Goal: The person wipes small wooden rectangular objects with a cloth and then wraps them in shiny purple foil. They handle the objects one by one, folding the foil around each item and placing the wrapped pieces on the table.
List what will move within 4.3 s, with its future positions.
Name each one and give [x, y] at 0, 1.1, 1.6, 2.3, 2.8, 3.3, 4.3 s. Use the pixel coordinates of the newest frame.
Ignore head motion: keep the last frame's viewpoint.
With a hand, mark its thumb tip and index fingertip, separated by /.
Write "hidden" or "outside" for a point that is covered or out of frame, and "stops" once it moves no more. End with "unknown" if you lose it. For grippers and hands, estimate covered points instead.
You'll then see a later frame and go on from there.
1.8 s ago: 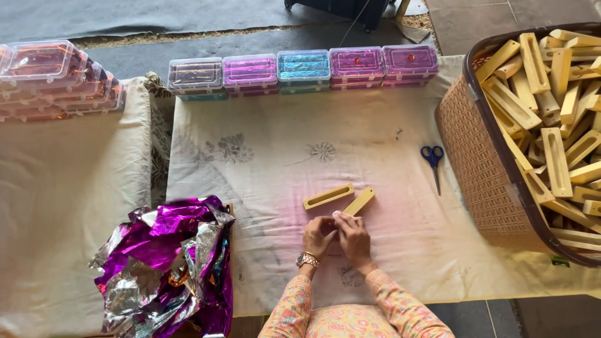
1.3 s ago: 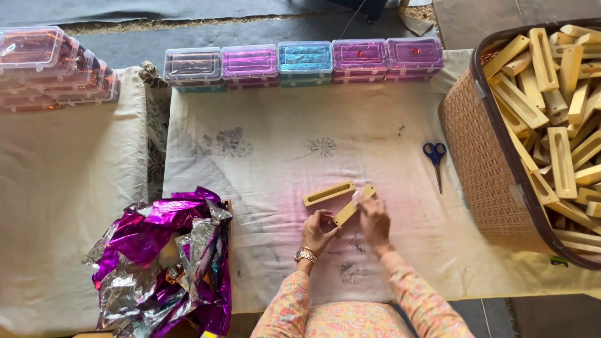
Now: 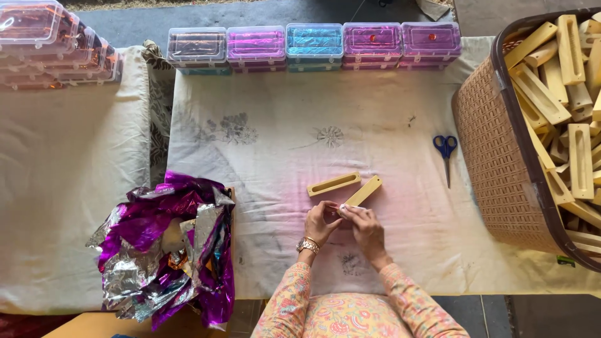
small pinkish-white cloth: [345, 207] [343, 208] [359, 191] [359, 196] [357, 196] [371, 187] [375, 178]
left hand: [343, 219]/[334, 205] [343, 219]/[334, 205] [344, 219]/[335, 205] [310, 184]/[308, 171] [351, 227]/[344, 201] [346, 224]/[342, 207] [345, 223]/[338, 210]
right hand: [356, 215]/[346, 205] [354, 217]/[344, 206] [363, 198]/[359, 189] [361, 203]/[358, 194] [360, 207]/[356, 197] [374, 199]/[367, 190] [380, 185]/[375, 176]

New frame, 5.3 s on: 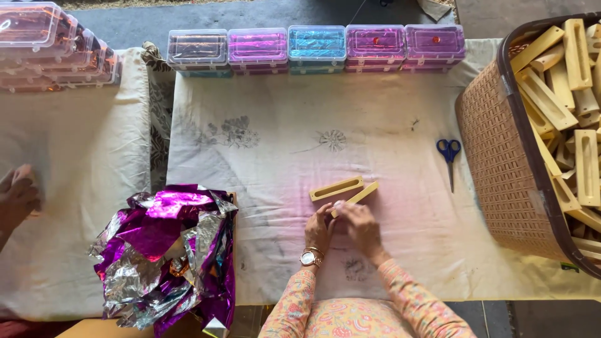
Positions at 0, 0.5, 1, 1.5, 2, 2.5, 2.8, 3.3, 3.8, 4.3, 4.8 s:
small pinkish-white cloth: [340, 206] [337, 207] [336, 209] [344, 202] [376, 200] [346, 214] [345, 214] [351, 206] [364, 205] [351, 210] [359, 207]
left hand: [335, 218]/[328, 202] [335, 217]/[329, 201] [334, 217]/[331, 206] [335, 216]/[331, 206] [335, 221]/[335, 215] [343, 220]/[338, 206] [342, 220]/[338, 207] [348, 218]/[342, 202] [348, 222]/[338, 199] [345, 217]/[338, 200] [343, 218]/[333, 204]
right hand: [355, 213]/[341, 202] [352, 219]/[339, 206] [349, 219]/[338, 209] [357, 213]/[344, 203] [377, 206]/[375, 195] [347, 218]/[347, 210] [346, 217]/[347, 208] [352, 214]/[351, 203] [366, 211]/[363, 202] [352, 211]/[353, 203] [358, 208]/[360, 202]

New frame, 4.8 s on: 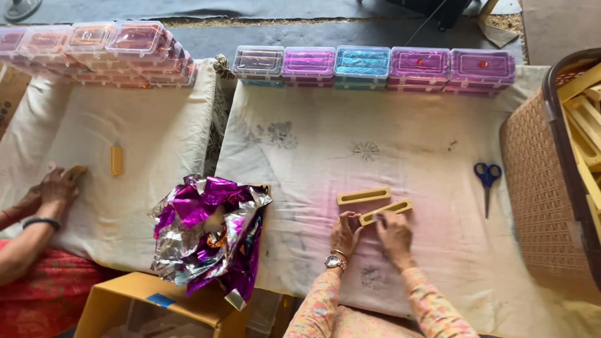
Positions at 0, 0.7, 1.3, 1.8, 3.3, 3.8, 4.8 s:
slotted wooden block: [386, 212] [384, 213] [392, 225] [387, 208] stops
small pinkish-white cloth: [378, 218] [362, 225] [375, 222] [368, 215] [376, 215] [383, 209] [413, 202]
left hand: [362, 227]/[352, 212] [365, 234]/[354, 212] [366, 231]/[357, 215] [366, 230]/[357, 216] [375, 232]/[370, 218] [367, 221]/[374, 235] [363, 219]/[369, 227]
right hand: [377, 218]/[379, 213] [376, 239]/[360, 224] [385, 233]/[375, 217] [384, 231]/[370, 213] [386, 226]/[378, 211] [388, 219]/[380, 206] [415, 206]/[415, 193]

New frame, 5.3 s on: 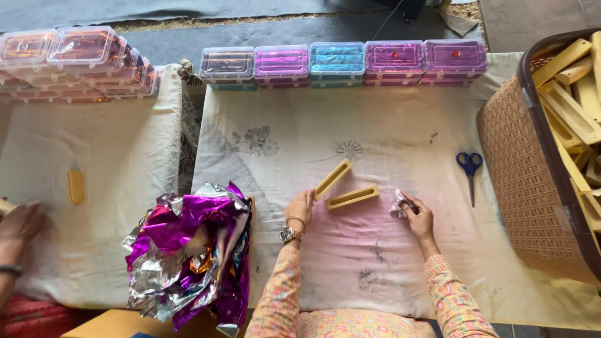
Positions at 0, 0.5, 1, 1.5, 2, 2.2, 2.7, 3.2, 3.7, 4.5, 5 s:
slotted wooden block: [353, 197] [363, 201] [380, 217] stops
small pinkish-white cloth: [400, 203] [400, 202] [366, 220] [361, 227] [362, 222] [381, 211] [361, 228] [372, 221] [360, 224] [378, 223] [375, 222]
left hand: [312, 192]/[309, 199] [343, 221]/[340, 210] [361, 235]/[354, 222] stops
right hand: [401, 204]/[401, 192] [402, 203]/[403, 191] [370, 230]/[365, 217] [372, 234]/[367, 220] [372, 232]/[365, 219] [384, 221]/[379, 211] [366, 236]/[363, 227] [370, 227]/[371, 221] [368, 235]/[361, 223] [377, 227]/[376, 220] [374, 225]/[375, 219]

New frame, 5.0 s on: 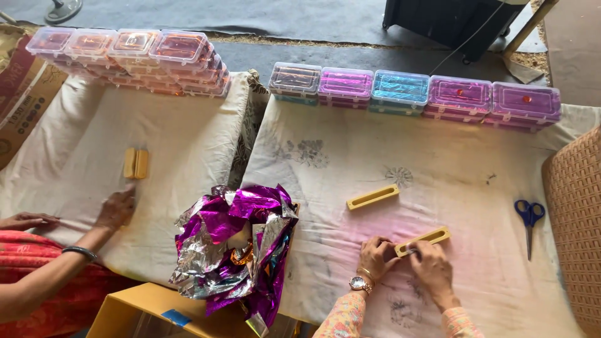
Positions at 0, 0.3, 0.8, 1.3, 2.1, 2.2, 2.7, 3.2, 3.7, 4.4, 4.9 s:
small pinkish-white cloth: [412, 248] [411, 248] [424, 243] [432, 234] [408, 247] [427, 241] [408, 248] [415, 241] stops
left hand: [397, 259]/[393, 245] [398, 260]/[392, 245] [397, 260]/[392, 246] [397, 258]/[392, 245] [397, 258]/[393, 244] [397, 259]/[393, 244] [398, 258]/[393, 244] [396, 258]/[392, 243] [399, 258]/[394, 243] [396, 246]/[398, 247] [399, 256]/[398, 245]
right hand: [411, 251]/[413, 245] [412, 250]/[415, 244] [422, 251]/[421, 239] [432, 247]/[425, 231] [409, 252]/[409, 245] [419, 249]/[417, 245] [414, 255]/[409, 245] [424, 254]/[412, 238] [430, 258]/[416, 237] [422, 248]/[415, 232] [428, 255]/[418, 236]

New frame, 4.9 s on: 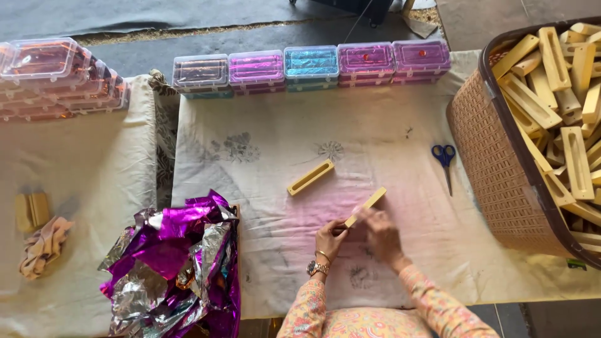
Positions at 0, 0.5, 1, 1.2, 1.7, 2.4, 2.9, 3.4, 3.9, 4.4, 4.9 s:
small pinkish-white cloth: [360, 211] [354, 218] [351, 219] [378, 201] [364, 205] [381, 193] [376, 197] [356, 214] [347, 222] [364, 210] [365, 207]
right hand: [371, 222]/[359, 207] [371, 226]/[358, 211] [363, 233]/[352, 217] [381, 213]/[376, 199] [371, 219]/[360, 204] [383, 207]/[374, 195] [382, 212]/[370, 200] [367, 226]/[355, 212] [362, 234]/[349, 220] [364, 221]/[358, 210] [372, 221]/[363, 205]

